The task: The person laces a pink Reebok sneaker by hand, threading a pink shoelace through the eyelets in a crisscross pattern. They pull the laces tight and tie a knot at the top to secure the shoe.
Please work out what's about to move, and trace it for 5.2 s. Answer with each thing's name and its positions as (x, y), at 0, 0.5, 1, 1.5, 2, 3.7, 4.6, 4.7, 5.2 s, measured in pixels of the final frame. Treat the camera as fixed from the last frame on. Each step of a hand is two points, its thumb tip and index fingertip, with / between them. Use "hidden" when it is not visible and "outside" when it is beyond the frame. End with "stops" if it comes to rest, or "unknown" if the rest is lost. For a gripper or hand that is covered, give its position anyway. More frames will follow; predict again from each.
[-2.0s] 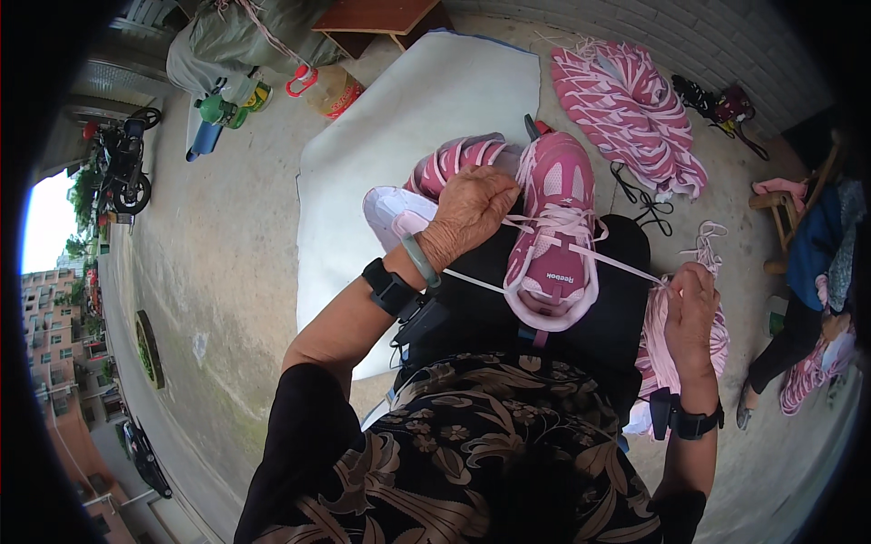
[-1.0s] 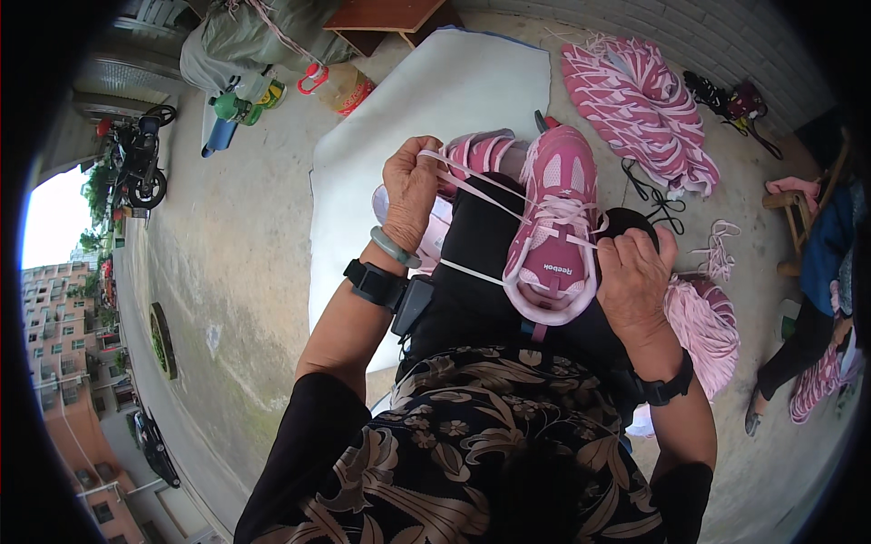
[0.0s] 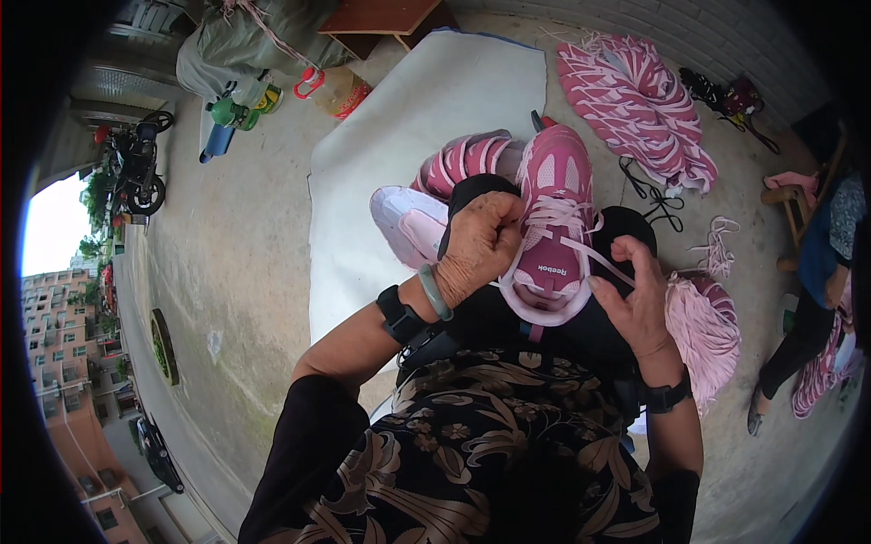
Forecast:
pink shoelace: (555, 218) (582, 237) (590, 244) (558, 224) (561, 226) (561, 221) stops
left hand: (510, 221)/(522, 215) (569, 241)/(572, 232) (574, 238)/(576, 219) (356, 257)/(355, 249) (466, 240)/(464, 224) (533, 250)/(539, 232) (533, 252)/(548, 236) (537, 250)/(549, 234) (549, 248)/(547, 239)
right hand: (596, 281)/(621, 240) (588, 253)/(596, 224) (592, 253)/(584, 226) (595, 242)/(615, 222) (598, 238)/(602, 231) (801, 155)/(788, 132) (578, 252)/(577, 244) (574, 251)/(576, 244) (569, 247)/(575, 243)

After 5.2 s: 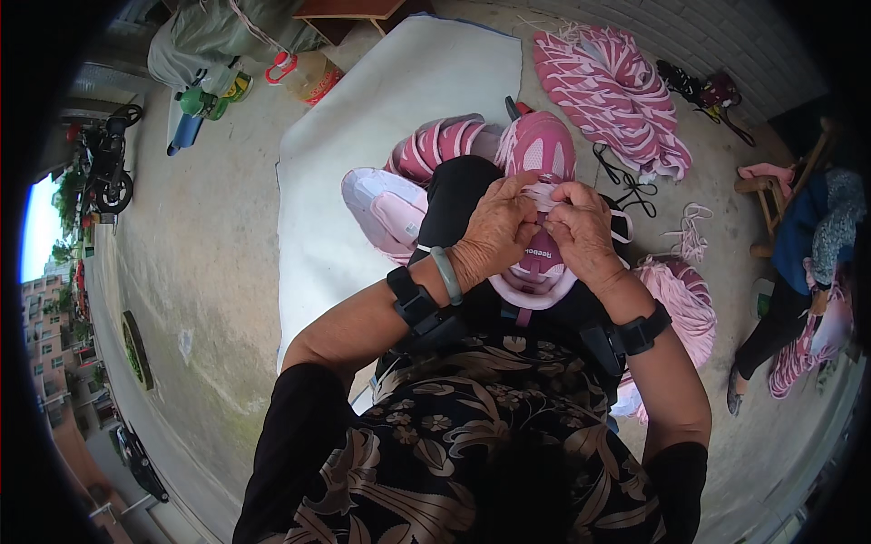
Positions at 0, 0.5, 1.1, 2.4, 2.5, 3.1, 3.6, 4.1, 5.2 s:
left hand: (530, 229)/(529, 219) (384, 181)/(381, 173) (479, 223)/(495, 208) (449, 239)/(446, 255) (459, 234)/(455, 251) (483, 181)/(486, 194) (484, 203)/(490, 205) (509, 211)/(513, 216) (478, 177)/(486, 181)
right hand: (550, 228)/(556, 223) (605, 207)/(606, 200) (589, 256)/(599, 235) (600, 248)/(589, 251) (594, 244)/(584, 247) (572, 219)/(572, 217) (569, 225)/(576, 222) (542, 236)/(544, 232) (651, 324)/(653, 325)

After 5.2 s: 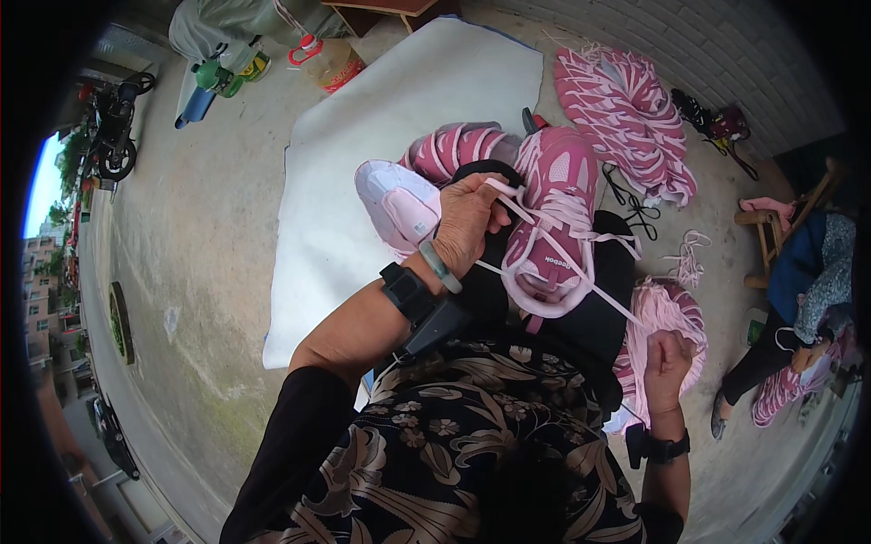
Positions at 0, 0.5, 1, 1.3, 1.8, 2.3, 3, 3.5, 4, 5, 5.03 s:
pink shoelace: (559, 218) (564, 215) (584, 224) (587, 236) (561, 224) (556, 223) (558, 213) (558, 209) (556, 210) (566, 227) (566, 225)
left hand: (506, 180)/(512, 185) (526, 213)/(530, 179) (570, 246)/(574, 232) (566, 252)/(573, 242) (283, 223)/(278, 226) (307, 208)/(303, 203) (581, 266)/(569, 266) (568, 260)/(565, 242) (563, 256)/(572, 251) (494, 236)/(503, 213) (494, 235)/(505, 216)
right hand: (652, 342)/(654, 343) (625, 307)/(649, 273) (589, 263)/(593, 234) (575, 271)/(597, 237) (645, 318)/(647, 313) (706, 330)/(703, 324) (598, 257)/(590, 253) (587, 244)/(587, 238) (575, 242)/(580, 242) (613, 259)/(622, 247) (617, 261)/(630, 250)

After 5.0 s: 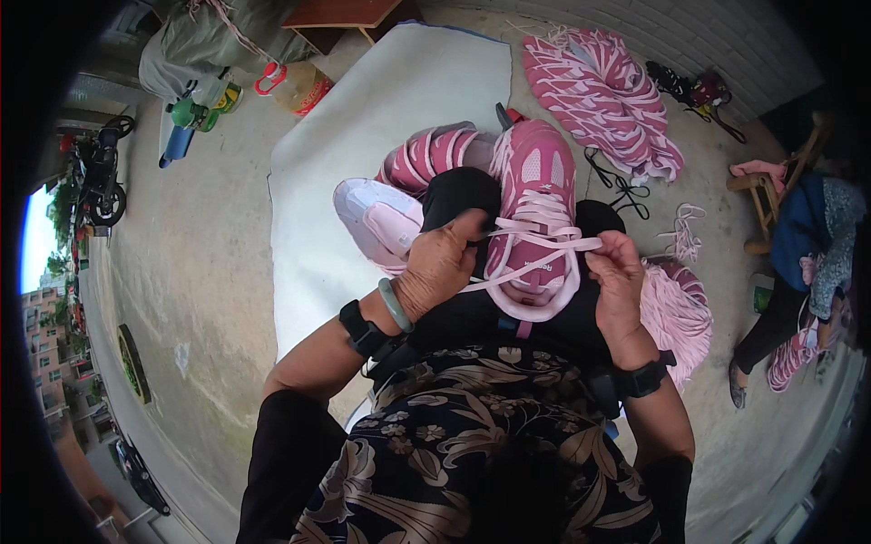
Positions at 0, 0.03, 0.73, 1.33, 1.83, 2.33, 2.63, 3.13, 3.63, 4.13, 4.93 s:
left hand: (466, 246)/(471, 222) (467, 245)/(474, 224) (379, 194)/(389, 219) (480, 208)/(494, 212) (512, 251)/(510, 257) (513, 228)/(500, 238) (514, 228)/(498, 232) (487, 203)/(495, 209) (473, 226)/(467, 222) (486, 284)/(497, 262) (476, 245)/(466, 231)
right hand: (593, 250)/(601, 237) (598, 252)/(610, 238) (518, 258)/(523, 257) (510, 268)/(509, 262) (523, 264)/(518, 274) (539, 260)/(531, 256) (525, 259)/(522, 246) (528, 260)/(525, 257) (627, 302)/(639, 283) (566, 306)/(580, 282) (598, 278)/(610, 266)

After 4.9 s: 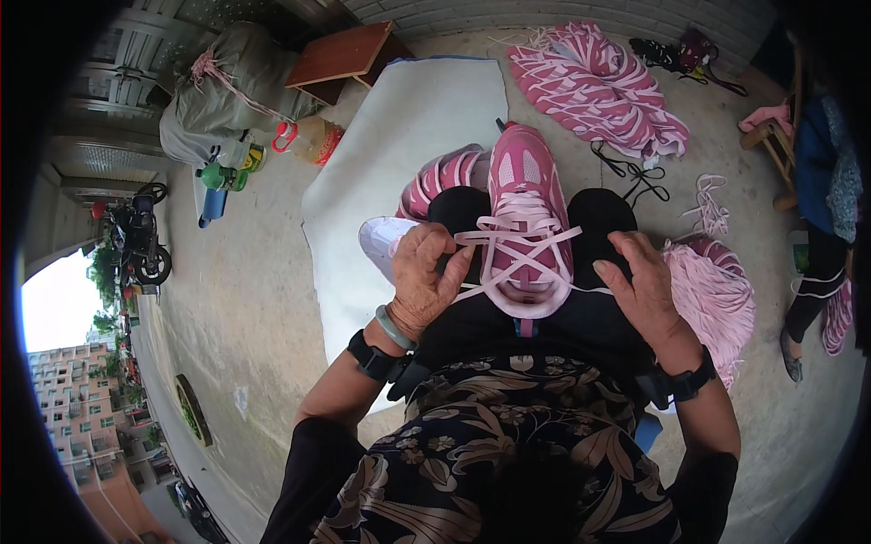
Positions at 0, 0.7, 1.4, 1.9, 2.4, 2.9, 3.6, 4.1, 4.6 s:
pink shoelace: (524, 231) (522, 211) (523, 234) (526, 235) (525, 235) (522, 220) stops
left hand: (473, 255)/(462, 244) (522, 249)/(511, 227) (453, 233)/(454, 239) (469, 300)/(471, 286) (369, 280)/(368, 281) (395, 179)/(390, 196) (538, 260)/(545, 258) (543, 266)/(549, 256) (547, 256)/(554, 261)
right hand: (599, 266)/(611, 252) (530, 252)/(537, 241) (605, 228)/(606, 239) (589, 293)/(594, 286) (682, 299)/(681, 296) (667, 130)/(674, 139) (585, 228)/(581, 231) (567, 234)/(570, 236) (561, 242)/(565, 242)

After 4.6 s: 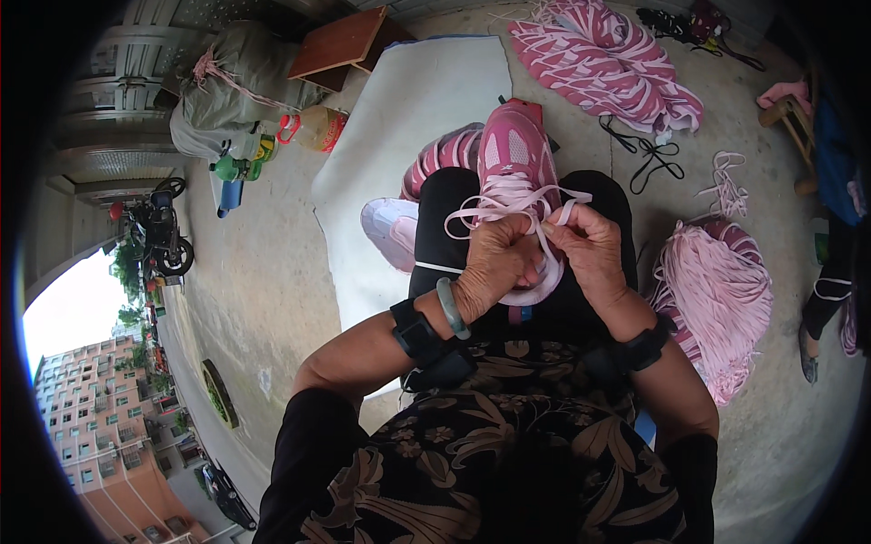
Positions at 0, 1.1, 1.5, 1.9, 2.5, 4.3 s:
pink shoelace: (510, 201) (508, 205) (522, 203) (518, 207) (510, 223) (497, 189)
pink sneaker without lace: (389, 231) (389, 231) (389, 231) (389, 231) (389, 231) (380, 175)
left hand: (534, 241)/(541, 245) (466, 211)/(472, 223) (499, 218)/(497, 221) (492, 216)/(487, 216) (462, 222)/(462, 228) (359, 222)/(375, 211)
right hand: (547, 226)/(551, 226) (524, 253)/(519, 247) (520, 250)/(511, 249) (509, 247)/(503, 240) (589, 288)/(589, 288) (541, 214)/(548, 193)

